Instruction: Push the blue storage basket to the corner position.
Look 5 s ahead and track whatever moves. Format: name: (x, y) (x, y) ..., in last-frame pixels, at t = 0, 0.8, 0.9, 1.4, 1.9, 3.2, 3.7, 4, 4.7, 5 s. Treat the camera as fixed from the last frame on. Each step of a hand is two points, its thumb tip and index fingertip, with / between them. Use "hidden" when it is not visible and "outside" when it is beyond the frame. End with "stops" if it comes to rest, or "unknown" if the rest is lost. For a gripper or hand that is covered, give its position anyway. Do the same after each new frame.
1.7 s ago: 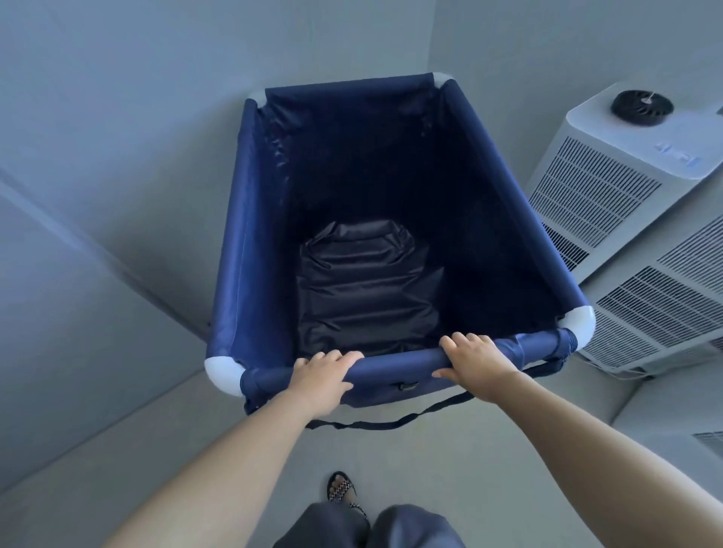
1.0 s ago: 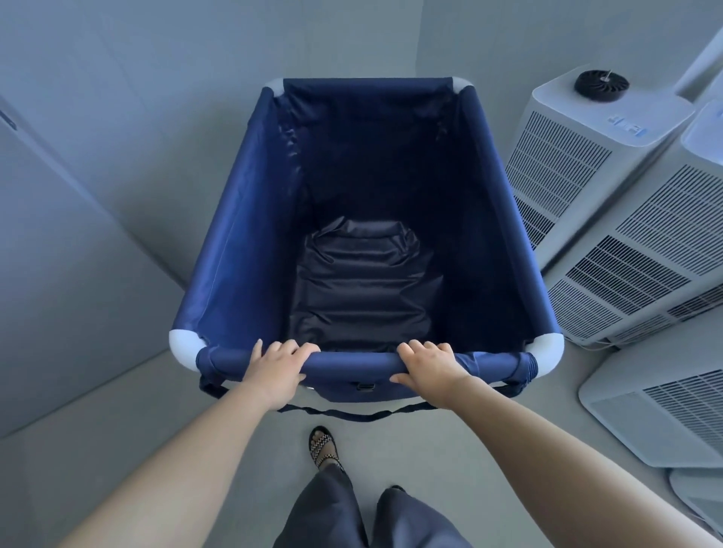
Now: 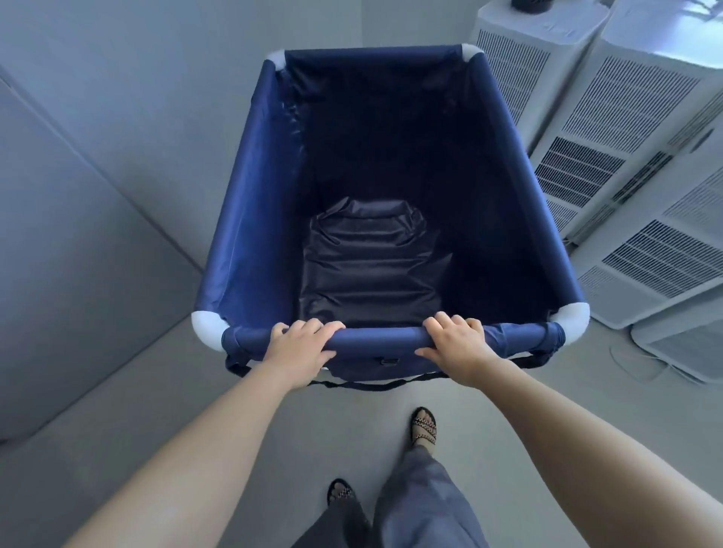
navy blue fabric storage basket cart: (382, 206) (396, 272) (397, 282) (400, 329) (386, 316) (358, 210) (358, 155) (360, 129) (352, 92) (345, 82)
left hand: (334, 345)/(341, 320) (349, 442)/(337, 415) (356, 462)/(338, 433) (366, 507)/(354, 533) (362, 503)/(351, 537) (334, 366)/(328, 346) (328, 288)/(323, 275) (326, 252)/(319, 239) (321, 200)/(319, 191) (318, 184)/(318, 175)
right hand: (414, 346)/(427, 328) (425, 439)/(431, 414) (431, 457)/(436, 429) (464, 542)/(473, 501) (458, 520)/(470, 483) (412, 360)/(421, 337) (396, 287)/(407, 272) (389, 249)/(401, 240) (381, 199)/(394, 191) (376, 183)/(390, 176)

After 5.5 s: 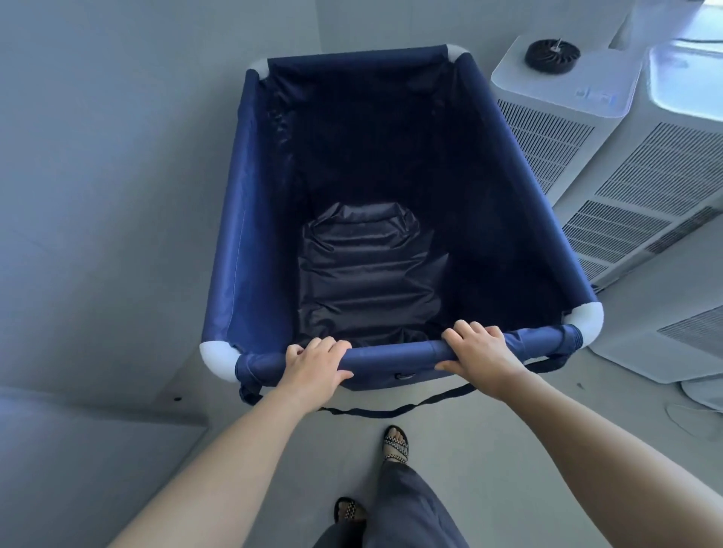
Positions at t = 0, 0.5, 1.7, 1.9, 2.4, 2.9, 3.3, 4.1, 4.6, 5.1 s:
navy blue fabric storage basket cart: (378, 212) (378, 179) (341, 133) (338, 136) (340, 171) (336, 240) (326, 311) (333, 354) (335, 306) (322, 250)
left hand: (352, 364)/(347, 345) (347, 318)/(344, 302) (302, 254)/(305, 238) (302, 257)/(301, 243) (300, 294)/(295, 281) (286, 400)/(286, 371) (266, 479)/(266, 447) (260, 530)/(246, 507) (278, 473)/(267, 460) (280, 391)/(271, 379)
right hand: (433, 359)/(445, 336) (423, 313)/(437, 296) (368, 254)/(385, 244) (366, 259)/(385, 247) (364, 303)/(386, 290) (365, 403)/(389, 380) (353, 489)/(383, 465) outside/(377, 535) (365, 483)/(393, 452) (357, 402)/(382, 377)

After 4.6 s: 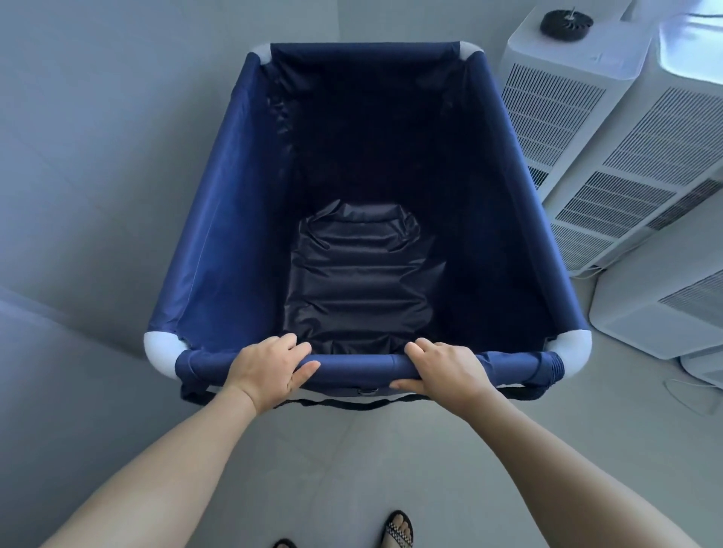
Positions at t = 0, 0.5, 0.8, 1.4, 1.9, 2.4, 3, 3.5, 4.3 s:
navy blue fabric storage basket cart: (367, 215) (352, 171) (336, 139) (346, 116) (330, 108) (290, 116) (307, 101) (299, 85) (280, 78)
left hand: (316, 352)/(298, 359) (313, 292)/(300, 294) (277, 242)/(275, 248) (287, 225)/(282, 213) (261, 218)/(253, 205) (219, 219)/(227, 203) (232, 195)/(236, 183) (213, 169)/(220, 160) (201, 161)/(209, 152)
right hand: (391, 380)/(416, 358) (382, 314)/(405, 297) (343, 276)/(371, 266) (336, 236)/(361, 229) (304, 228)/(332, 227) (269, 237)/(298, 231) (290, 219)/(316, 217) (264, 195)/(289, 195) (251, 187)/(277, 186)

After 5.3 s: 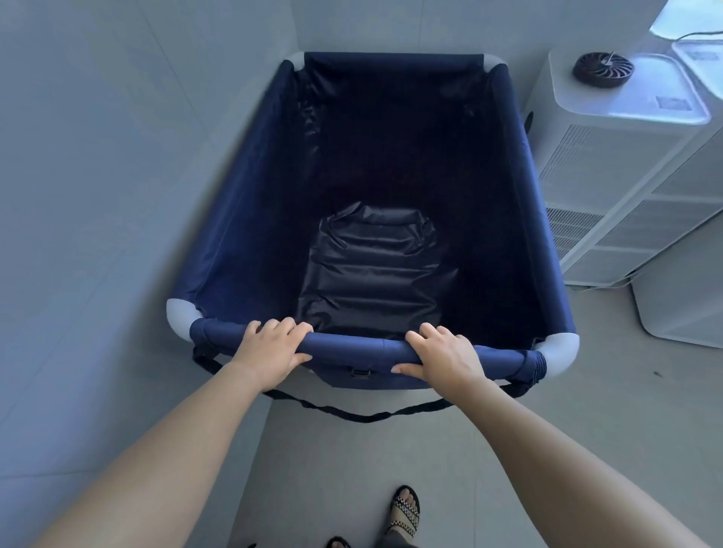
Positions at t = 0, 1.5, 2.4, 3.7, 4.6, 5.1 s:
navy blue fabric storage basket cart: (382, 211) (365, 188) (364, 183) (378, 195) (377, 195) (377, 187)
left hand: (309, 349)/(306, 327) (319, 313)/(314, 303) (321, 297)/(305, 311) (315, 293)/(303, 303) stops
right hand: (392, 363)/(414, 345) (402, 323)/(412, 312) (414, 302)/(427, 326) (413, 299)/(423, 315) stops

